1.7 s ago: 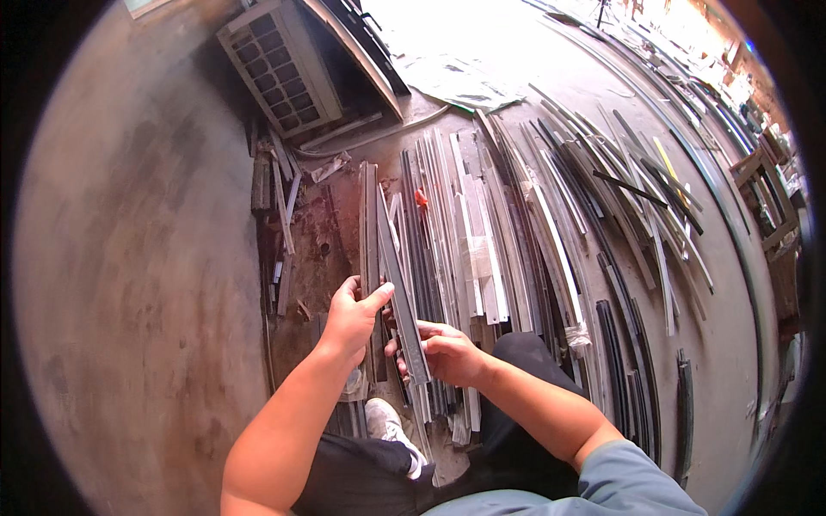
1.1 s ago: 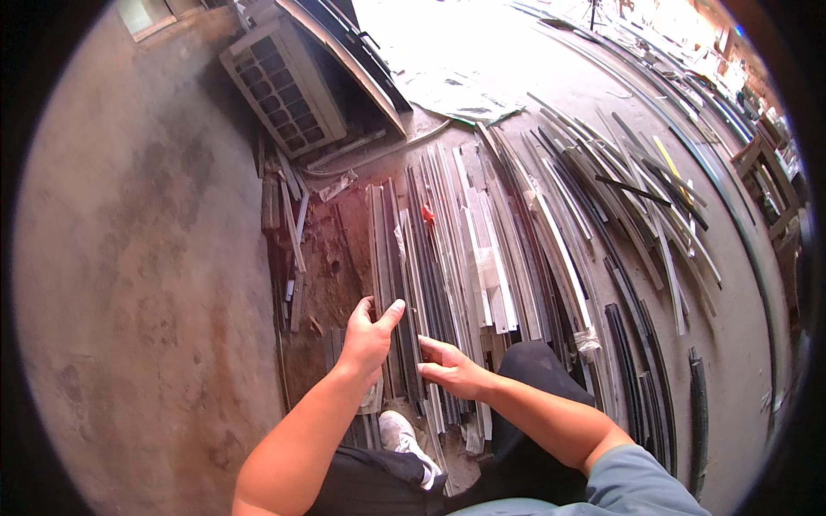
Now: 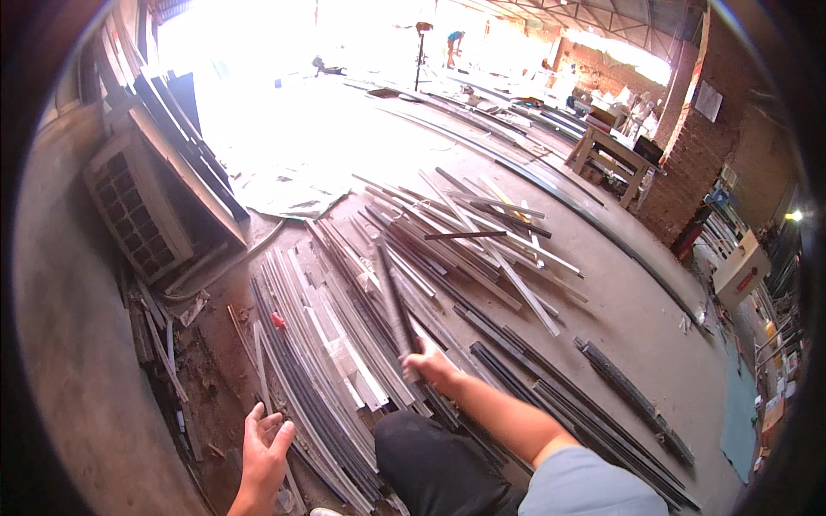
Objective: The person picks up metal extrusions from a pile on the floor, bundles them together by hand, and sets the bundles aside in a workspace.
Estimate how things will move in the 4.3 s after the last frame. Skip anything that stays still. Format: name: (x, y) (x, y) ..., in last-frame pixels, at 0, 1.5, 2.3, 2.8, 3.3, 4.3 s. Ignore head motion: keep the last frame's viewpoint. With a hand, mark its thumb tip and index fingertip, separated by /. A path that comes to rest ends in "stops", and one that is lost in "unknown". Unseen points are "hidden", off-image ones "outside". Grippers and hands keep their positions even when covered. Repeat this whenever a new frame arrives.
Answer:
short gray extrusion with screws: hidden (188, 430) (188, 430) (188, 430) (189, 425) (257, 404)
taped bundle of dark gray extrusions: (268, 503) (268, 503) (250, 508) (253, 514) (257, 506) (257, 506)
left hand: (288, 424)/(261, 404) (239, 486)/(215, 480) outside outside (197, 440)/(187, 439) (260, 433)/(275, 419)
right hand: (404, 361)/(408, 342) (329, 452)/(319, 434) (330, 451)/(325, 437) (332, 451)/(327, 437) (367, 437)/(361, 419) (315, 463)/(311, 454)

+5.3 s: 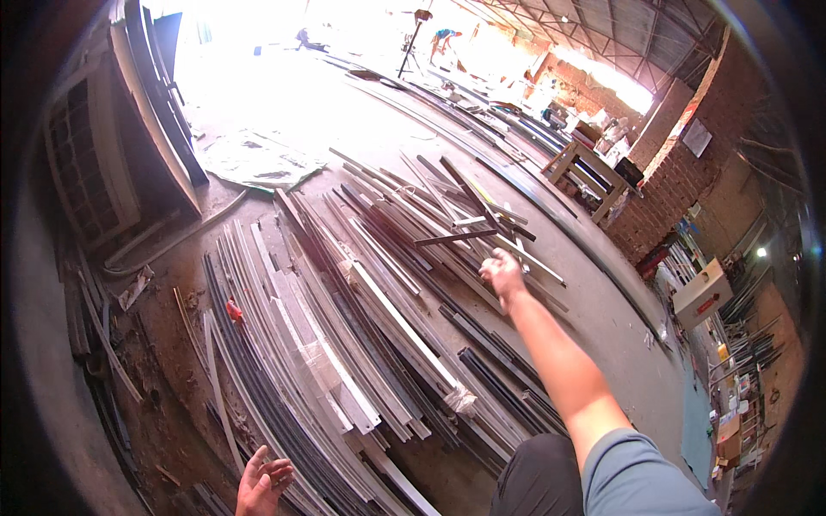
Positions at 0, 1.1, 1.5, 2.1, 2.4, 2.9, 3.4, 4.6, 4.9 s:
long light gray metal strip: (218, 391) (218, 391) (218, 391) (218, 391) (224, 450) (242, 431) stops
left hand: (266, 475)/(265, 446) (233, 512)/(190, 497) outside outside outside outside outside outside outside
right hand: (484, 262)/(489, 249) (379, 403)/(374, 366) (343, 384)/(336, 351) (284, 506)/(259, 495) outside/(268, 512) (291, 512)/(301, 499) outside/(284, 500) (335, 479)/(317, 456) (403, 471)/(372, 455)

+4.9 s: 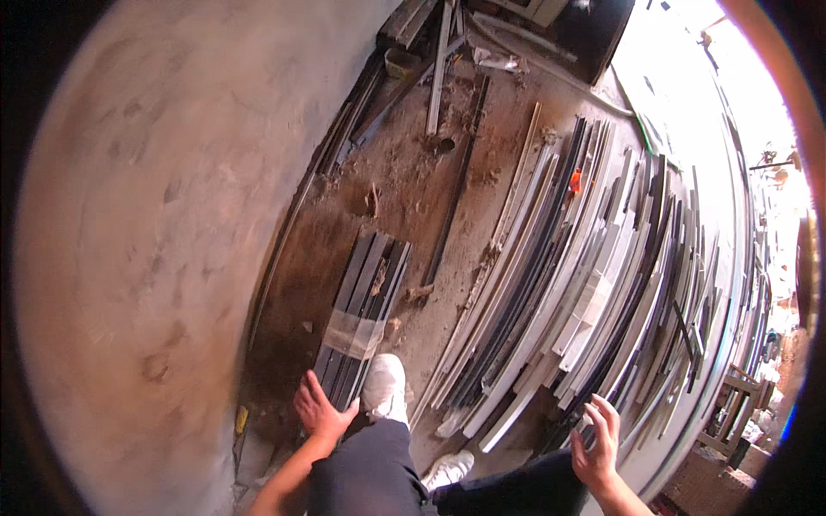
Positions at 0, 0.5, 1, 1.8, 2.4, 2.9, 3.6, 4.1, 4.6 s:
taped bundle of dark gray extrusions: (355, 332) (355, 332) (342, 359) (329, 422) (329, 442) (325, 410) (318, 404) (336, 463) (332, 485)
flat white metal profile: hidden (307, 480) (307, 480) (307, 480) outside (469, 491) (468, 503) outside outside
left hand: (353, 402)/(308, 371) (346, 433)/(295, 402) (326, 452)/(290, 431) (311, 482)/(254, 431) (316, 476)/(253, 420) (295, 461)/(241, 395) (313, 445)/(260, 396) (338, 479)/(287, 453) (359, 470)/(314, 459)
right hand: (578, 433)/(589, 409) outside/(545, 502) outside outside outside outside outside outside outside

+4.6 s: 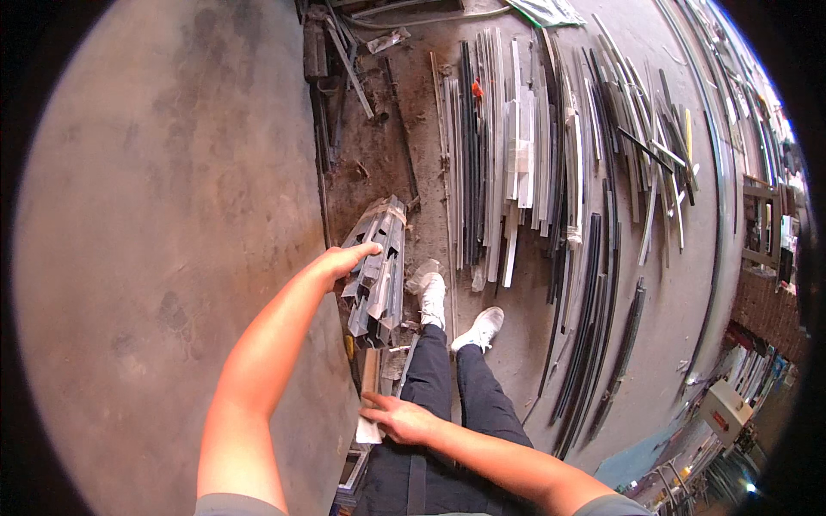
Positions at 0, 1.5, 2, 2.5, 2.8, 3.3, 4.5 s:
taped bundle of dark gray extrusions: (376, 268) (413, 296) (414, 289) (430, 302) (441, 307) (455, 312) (458, 307)
flat white metal profile: (370, 393) hidden (356, 326) (356, 326) (356, 326) (356, 326) hidden
left hand: (379, 250)/(369, 269) (409, 281)/(408, 300) (412, 275)/(411, 294) (435, 310)/(422, 325) (440, 327)/(438, 341) (434, 321)/(425, 330) (443, 298)/(446, 295)
right hand: (386, 424)/(363, 408) (430, 370)/(444, 315) (447, 347)/(447, 305) (445, 326)/(446, 320) (453, 347)/(463, 330) (475, 358)/(485, 344) (495, 374)/(506, 345)

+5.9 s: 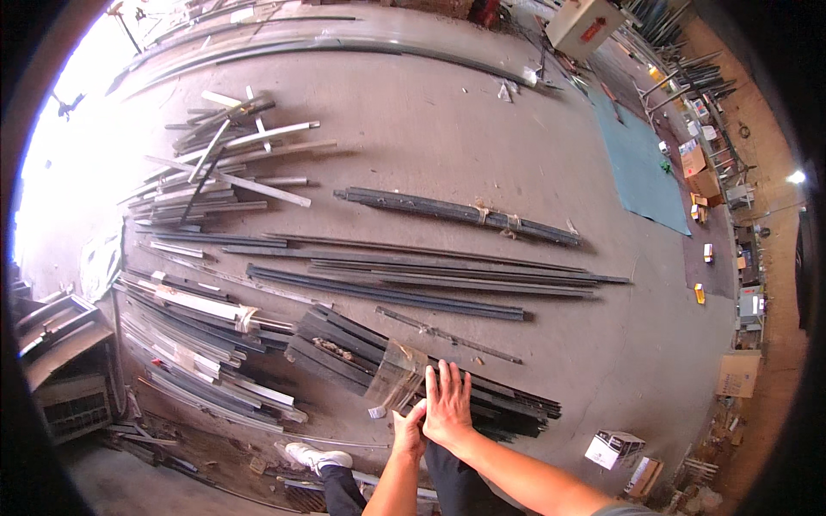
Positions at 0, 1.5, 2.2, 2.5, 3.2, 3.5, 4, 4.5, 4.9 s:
taped bundle of dark gray extrusions: (419, 381) (464, 218) (456, 179) stops
left hand: (425, 404)/(413, 387) (328, 492)/(314, 486) (377, 485)/(364, 477) (364, 488)/(354, 480) (248, 440)/(230, 427) outside outside outside outside
right hand: (427, 408)/(432, 369) (501, 236)/(494, 181) (488, 322)/(462, 290) (510, 410)/(508, 387) (557, 368)/(557, 335) (562, 359)/(558, 334) (566, 309)/(559, 284) (569, 366)/(559, 340) (504, 425)/(487, 394)

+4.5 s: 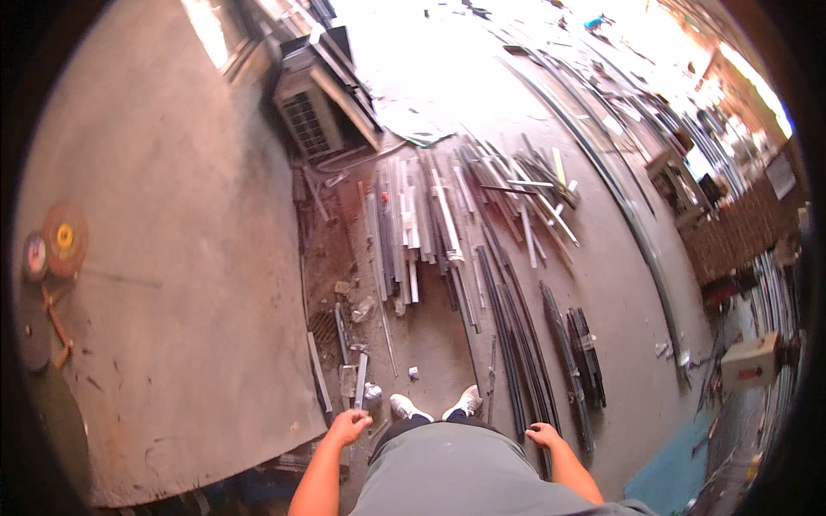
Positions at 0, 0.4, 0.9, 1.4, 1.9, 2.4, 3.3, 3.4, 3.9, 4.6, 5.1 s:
short dark gray channel: (342, 333) (342, 333) (342, 333) (342, 333) (342, 333) (342, 333) (338, 336) (338, 336) (323, 295) (299, 216) (372, 232)
left hand: (369, 420)/(367, 419) (327, 478)/(321, 481) (349, 445)/(350, 448) (305, 389)/(305, 390) (318, 359)/(317, 364) (336, 346)/(334, 349) (343, 343)/(336, 344) (343, 345)/(338, 346) (328, 301)/(320, 302) (299, 207)/(300, 213) (330, 261)/(318, 252)
right hand: (525, 433)/(533, 425) (497, 393)/(505, 381) (466, 362)/(472, 351) (439, 289)/(445, 284) (428, 268)/(428, 247) (421, 297)/(421, 282) (412, 284)/(418, 281) (412, 284)/(418, 281) (400, 306)/(397, 289) (337, 233)/(334, 240) (397, 243)/(397, 252)

